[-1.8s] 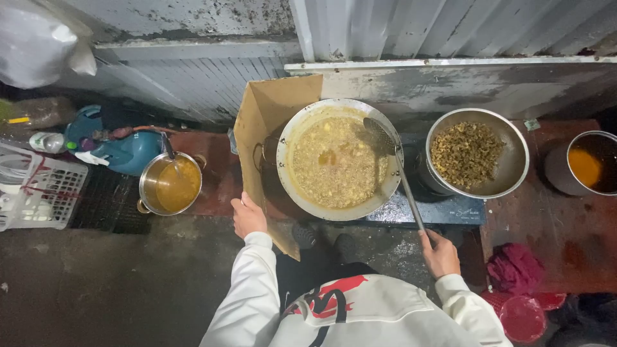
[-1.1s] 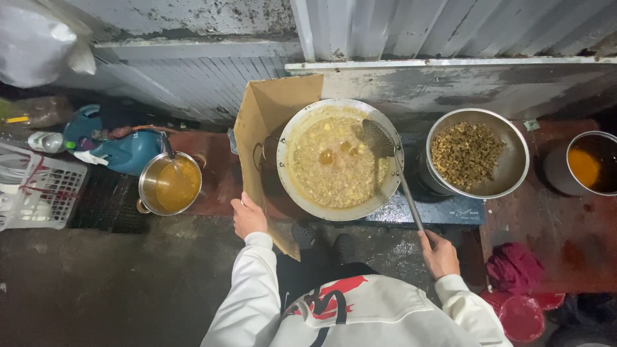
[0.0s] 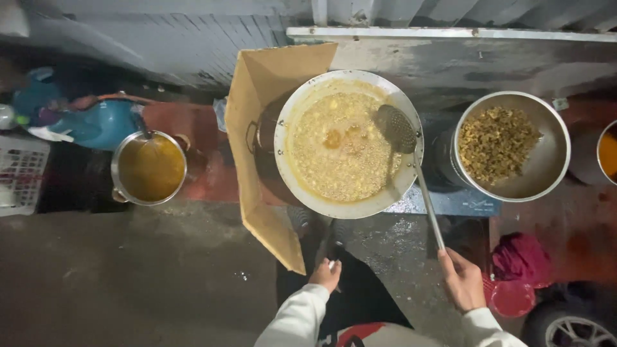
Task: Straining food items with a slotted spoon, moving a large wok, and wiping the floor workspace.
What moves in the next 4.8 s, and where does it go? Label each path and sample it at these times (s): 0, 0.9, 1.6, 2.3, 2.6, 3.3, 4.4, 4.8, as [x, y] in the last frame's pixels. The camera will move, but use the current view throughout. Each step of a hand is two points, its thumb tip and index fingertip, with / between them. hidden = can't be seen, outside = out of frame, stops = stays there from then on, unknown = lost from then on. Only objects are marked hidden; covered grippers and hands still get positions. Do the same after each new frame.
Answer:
long-handled metal slotted spoon: [417, 168] [426, 165] [426, 171] [360, 215] [334, 189] [366, 173] [383, 182] [382, 182]
small white cigarette-like stick: [332, 264] hidden [351, 267] [231, 188] [238, 184] [232, 178] stops
left hand: [339, 263]/[331, 265] [350, 223]/[342, 224] [354, 268]/[347, 263] [237, 197]/[223, 187] [245, 185]/[235, 185] [235, 179]/[234, 183] [236, 183]/[234, 188] [237, 183]/[234, 190]
right hand: [442, 255]/[443, 252] [444, 268]/[444, 262] [467, 255]/[462, 250] [407, 268]/[389, 270] [368, 240]/[349, 240] [403, 239]/[381, 237] [413, 257]/[392, 250] [413, 256]/[391, 251]

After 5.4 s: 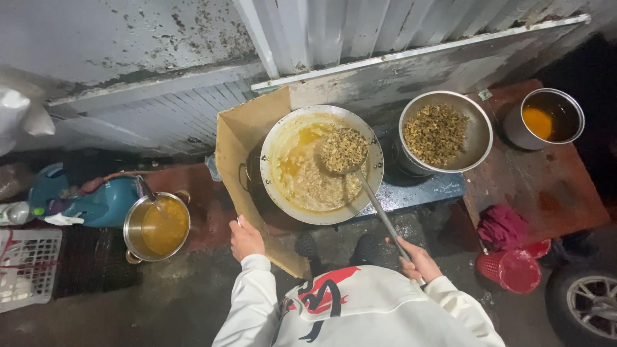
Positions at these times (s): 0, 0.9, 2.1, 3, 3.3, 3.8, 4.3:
long-handled metal slotted spoon: [366, 188] [408, 172] [490, 174] [486, 164] [486, 167] [483, 165] [390, 172]
right hand: [403, 239]/[387, 240] [452, 249]/[427, 243] [512, 232]/[486, 231] [487, 231]/[488, 229] [495, 243]/[499, 240] [490, 248]/[495, 246] [423, 226]/[426, 219]

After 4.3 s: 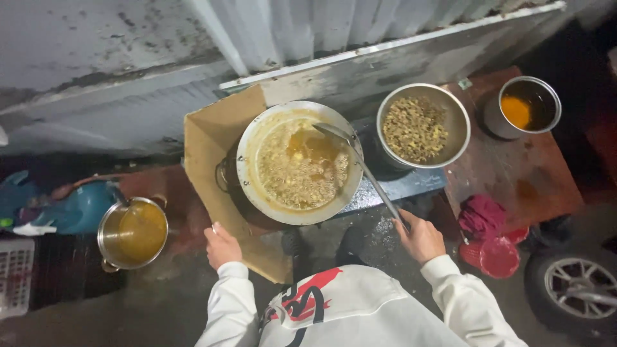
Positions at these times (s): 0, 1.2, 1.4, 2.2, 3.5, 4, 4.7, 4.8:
long-handled metal slotted spoon: [364, 169] [331, 205] [342, 201] [314, 176] [338, 192] [348, 191] stops
right hand: [399, 223]/[402, 215] [376, 244]/[361, 245] [385, 243]/[368, 245] [346, 202]/[360, 227] [383, 237]/[367, 237] [386, 236]/[371, 236] [382, 226]/[401, 261] [381, 227]/[399, 261]

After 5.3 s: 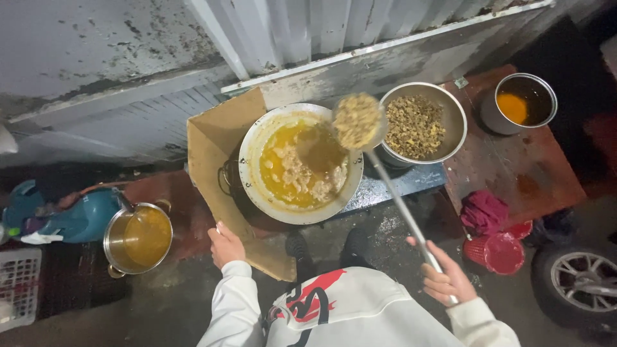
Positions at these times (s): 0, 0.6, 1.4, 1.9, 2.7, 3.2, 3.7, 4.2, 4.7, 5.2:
long-handled metal slotted spoon: [380, 169] [463, 155] [457, 153] [378, 166] [338, 214] [335, 198] [339, 183] [319, 171] [304, 198] [335, 175]
right hand: [433, 245]/[410, 237] [467, 241]/[476, 230] [467, 235]/[473, 225] [415, 236]/[416, 224] [394, 249]/[380, 252] [379, 238]/[363, 239] [366, 206]/[381, 234] [348, 200]/[346, 206] [350, 226]/[365, 246] [383, 223]/[383, 220]

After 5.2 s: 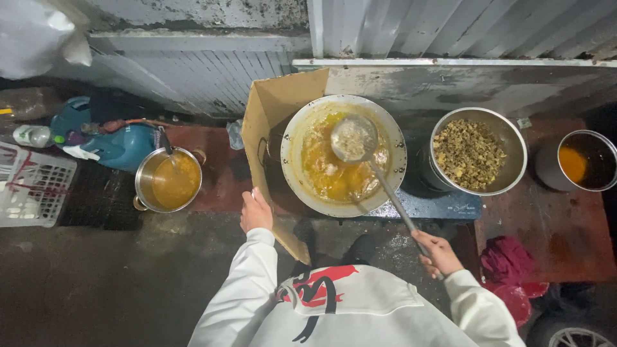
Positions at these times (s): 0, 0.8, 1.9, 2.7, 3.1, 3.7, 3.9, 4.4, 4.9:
long-handled metal slotted spoon: [378, 173] [357, 210] [360, 195] [371, 212] [350, 200] [371, 166] [369, 157] [353, 170] [368, 178]
small white cigarette-like stick: [254, 194] [253, 193] [254, 193] [254, 194] [255, 202] [283, 275] hidden hidden hidden
left hand: [255, 190]/[255, 199] [257, 191]/[253, 200] [258, 190]/[255, 199] [257, 190]/[255, 199] [259, 199]/[256, 206] [288, 271]/[286, 281] [293, 280]/[290, 290] [300, 298]/[294, 309] [295, 277]/[288, 289]
right hand: [414, 233]/[413, 231] [403, 262]/[392, 257] [410, 253]/[394, 250] [425, 255]/[415, 261] [393, 245]/[376, 244] [406, 210]/[392, 214] [405, 197]/[391, 200] [395, 203]/[384, 208] [418, 225]/[400, 227]

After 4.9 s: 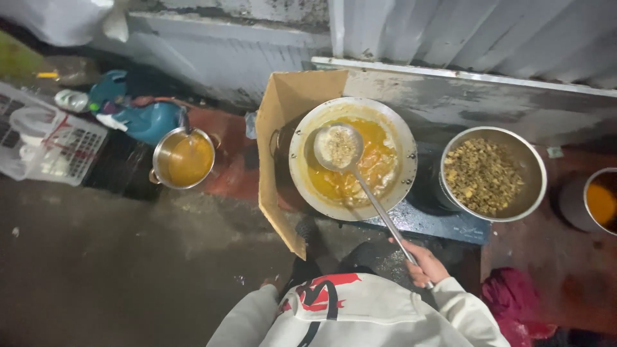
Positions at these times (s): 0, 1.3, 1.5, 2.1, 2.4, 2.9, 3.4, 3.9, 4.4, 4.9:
long-handled metal slotted spoon: [364, 186] [359, 198] [369, 196] [376, 191] [379, 195] [450, 203] [503, 216] [420, 204] [375, 218] [339, 206]
left hand: [283, 274]/[276, 284] [260, 196]/[249, 191] [263, 195]/[254, 193] [259, 193]/[254, 197] stops
right hand: [407, 241]/[390, 241] [392, 269]/[375, 265] [394, 266]/[379, 259] [397, 257]/[382, 251] [398, 262]/[384, 254] [467, 303]/[443, 281] [466, 319]/[481, 305] [418, 302]/[426, 290] [401, 289]/[393, 285] [367, 239]/[383, 266]

